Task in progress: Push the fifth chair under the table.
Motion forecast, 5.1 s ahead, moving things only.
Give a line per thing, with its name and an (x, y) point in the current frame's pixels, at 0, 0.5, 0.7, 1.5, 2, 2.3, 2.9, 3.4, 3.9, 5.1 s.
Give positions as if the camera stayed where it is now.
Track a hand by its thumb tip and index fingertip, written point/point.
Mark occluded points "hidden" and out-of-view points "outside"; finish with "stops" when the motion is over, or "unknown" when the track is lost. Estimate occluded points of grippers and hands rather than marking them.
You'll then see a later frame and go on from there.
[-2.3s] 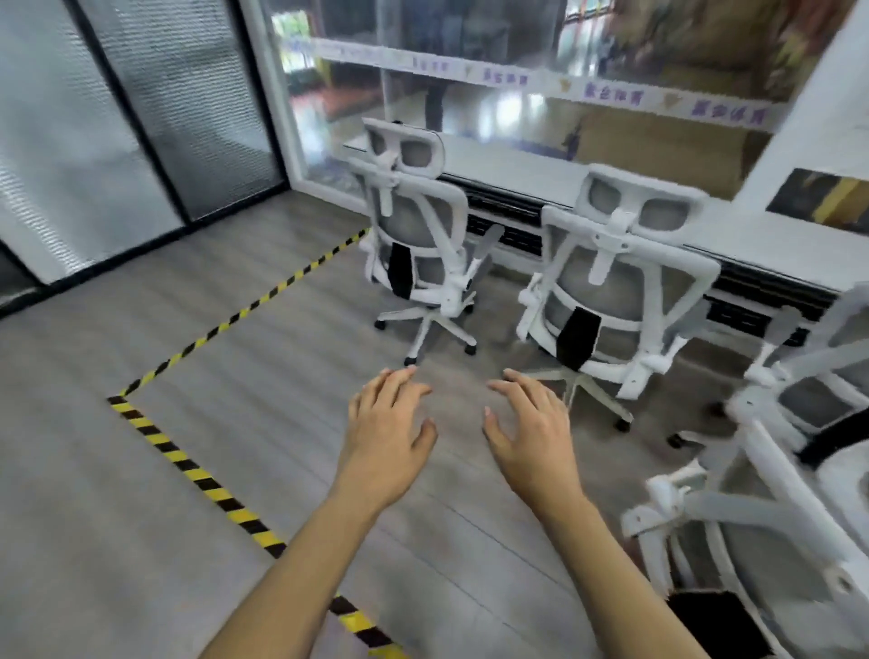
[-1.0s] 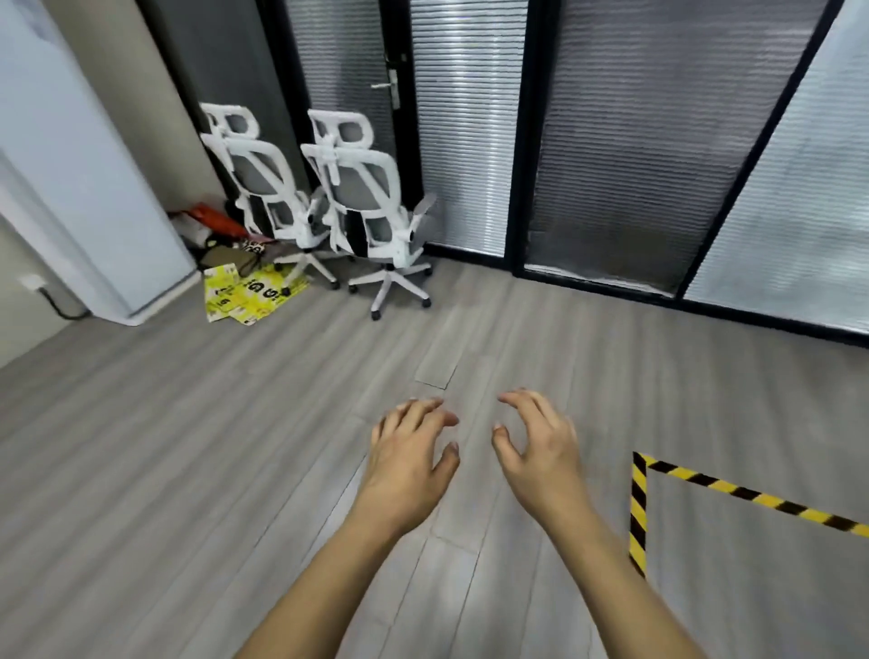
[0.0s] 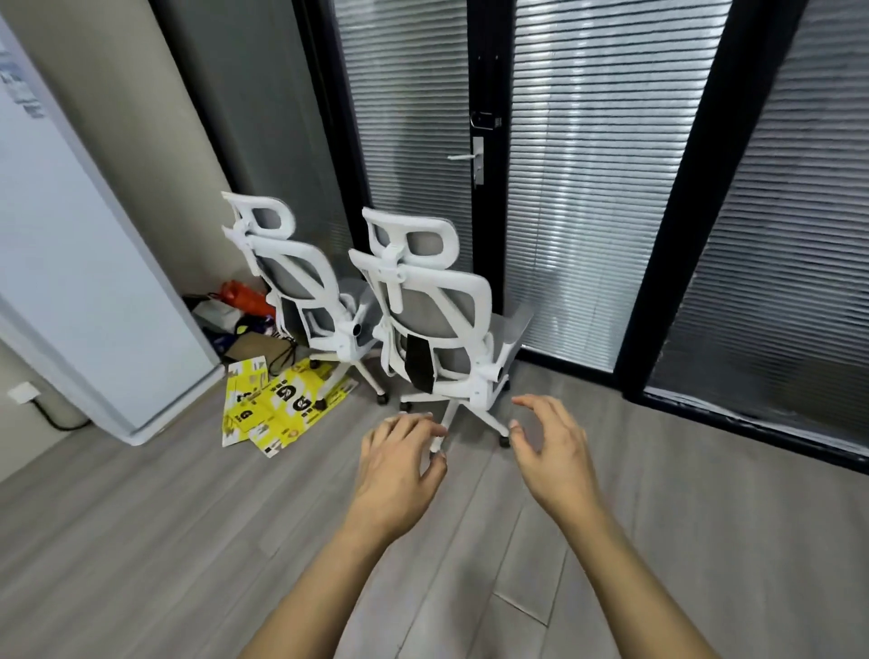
white mesh office chair: (434, 326) (434, 326) (435, 327) (450, 350) (541, 409) (633, 508) outside hidden hidden hidden
left hand: (439, 440)/(443, 422) (409, 292)/(412, 286) (397, 266)/(400, 262) (404, 281)/(404, 271) (495, 346)/(502, 328) (594, 428)/(611, 402) outside unknown
right hand: (512, 417)/(510, 393) (456, 284)/(458, 273) (441, 269)/(447, 259) (434, 286)/(458, 294) (529, 373)/(561, 393) (639, 492)/(673, 533) outside unknown

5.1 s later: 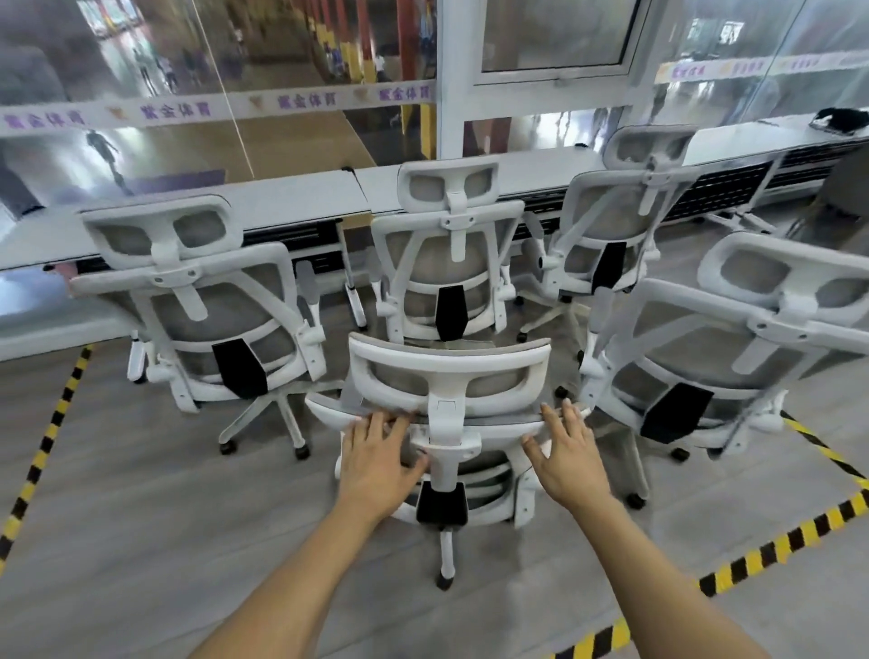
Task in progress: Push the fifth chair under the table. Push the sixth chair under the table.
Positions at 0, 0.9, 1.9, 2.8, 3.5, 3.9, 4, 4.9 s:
white mesh office chair: (445, 442) (478, 413) stops
left hand: (425, 453)/(408, 413) (302, 535)/(286, 508) unknown
right hand: (527, 432)/(546, 402) (357, 470)/(346, 448) unknown

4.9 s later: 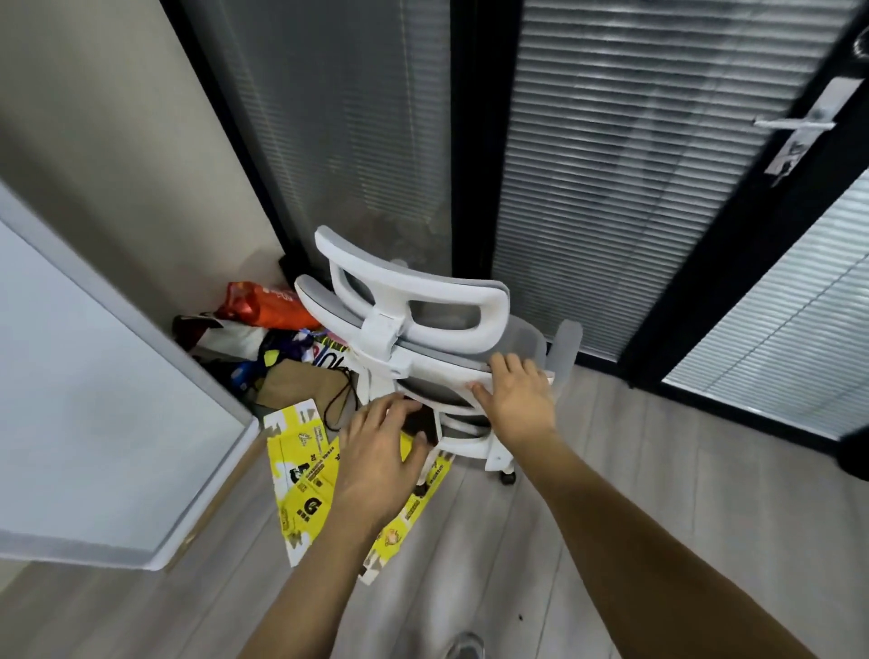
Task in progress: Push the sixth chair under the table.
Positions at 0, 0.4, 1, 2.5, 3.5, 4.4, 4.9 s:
white mesh office chair: (428, 367) (463, 396) (671, 535) hidden hidden hidden hidden
left hand: (418, 431)/(418, 403) (433, 420)/(415, 380) (780, 648)/(712, 536) unknown
right hand: (474, 382)/(494, 372) (537, 442)/(559, 435) outside unknown

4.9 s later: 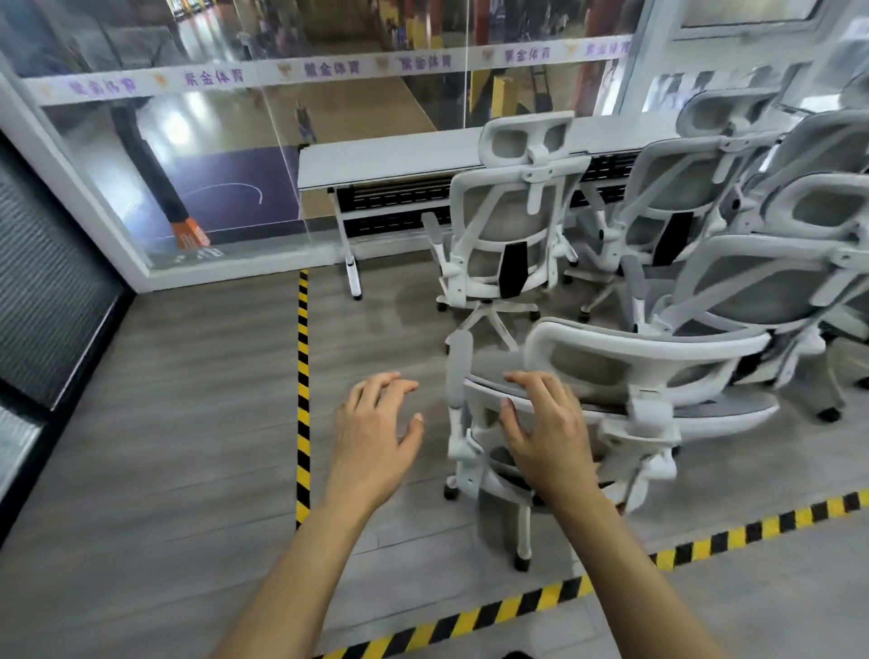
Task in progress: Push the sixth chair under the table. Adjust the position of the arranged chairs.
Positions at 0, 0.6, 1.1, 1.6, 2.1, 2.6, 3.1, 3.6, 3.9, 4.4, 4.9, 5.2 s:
white mesh office chair: (513, 234) (513, 234) (513, 234) (513, 234) (514, 234) (490, 234) (474, 236) (472, 236) (468, 229) stops
left hand: (415, 414)/(414, 386) (354, 283)/(357, 273) (394, 201)/(398, 193) (436, 157)/(441, 150) (471, 171)/(472, 166) (445, 164)/(446, 164) (429, 167)/(432, 166) (433, 160)/(435, 158) (467, 128)/(470, 124) (516, 121)/(523, 121) (584, 127)/(589, 125) (626, 122)/(628, 123)
right hand: (508, 402)/(508, 380) (416, 276)/(419, 261) (450, 195)/(453, 184) (496, 154)/(507, 145) (526, 151)/(539, 142) (498, 149)/(513, 139) (483, 147)/(498, 137) (482, 141)/(496, 134) (496, 130)/(507, 124) (542, 126)/(553, 117) (615, 127)/(624, 120) (664, 123)/(673, 118)

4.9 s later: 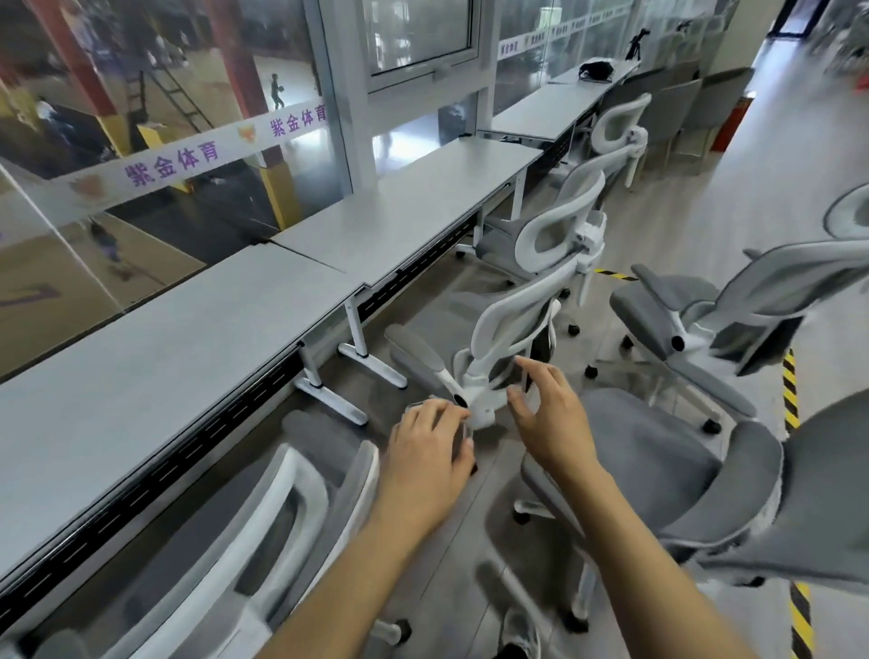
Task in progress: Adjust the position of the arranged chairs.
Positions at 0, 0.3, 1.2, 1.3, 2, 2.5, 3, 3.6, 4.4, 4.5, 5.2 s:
white mesh office chair: (509, 326) (509, 326) (533, 308) (534, 309) (509, 329) (514, 329) (512, 328) (514, 324) (501, 327) stops
left hand: (470, 431)/(468, 408) (509, 342)/(502, 332) (522, 300)/(515, 292) (521, 303)/(515, 295) (501, 328)/(493, 318) (506, 329)/(499, 319) (504, 327)/(497, 318) (503, 329)/(492, 314) (370, 338)/(336, 328) (300, 373)/(261, 363) unknown
right hand: (516, 383)/(520, 355) (554, 306)/(555, 286) (584, 245)/(587, 224) (583, 246)/(587, 224) (562, 261)/(563, 237) (566, 259)/(565, 233) (567, 259)/(566, 233) (575, 260)/(574, 237) (394, 299)/(373, 271) (330, 316)/(303, 284) unknown

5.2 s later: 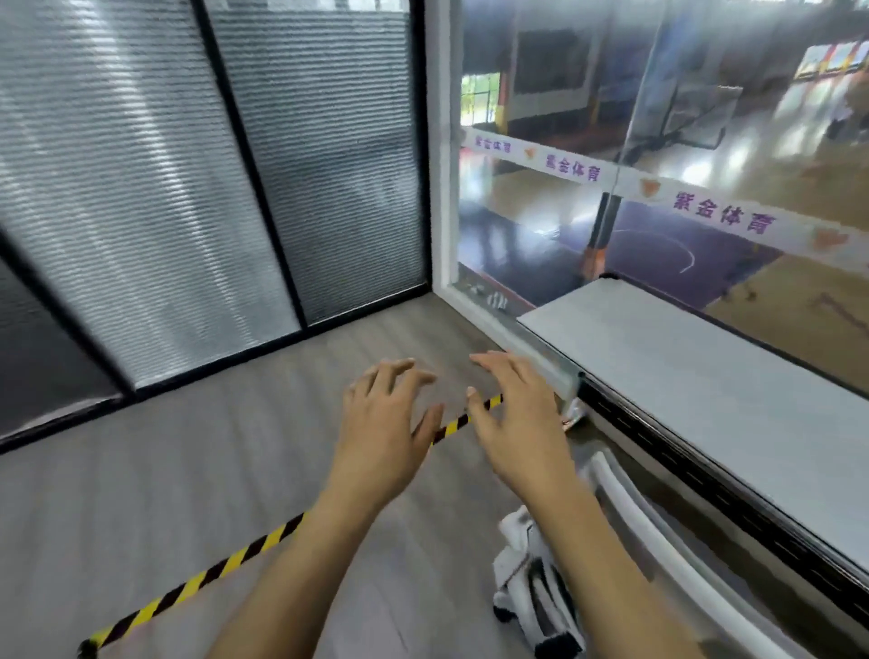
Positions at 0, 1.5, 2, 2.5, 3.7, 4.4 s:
left hand: (429, 398)/(423, 378) outside outside unknown
right hand: (464, 388)/(462, 358) outside outside unknown

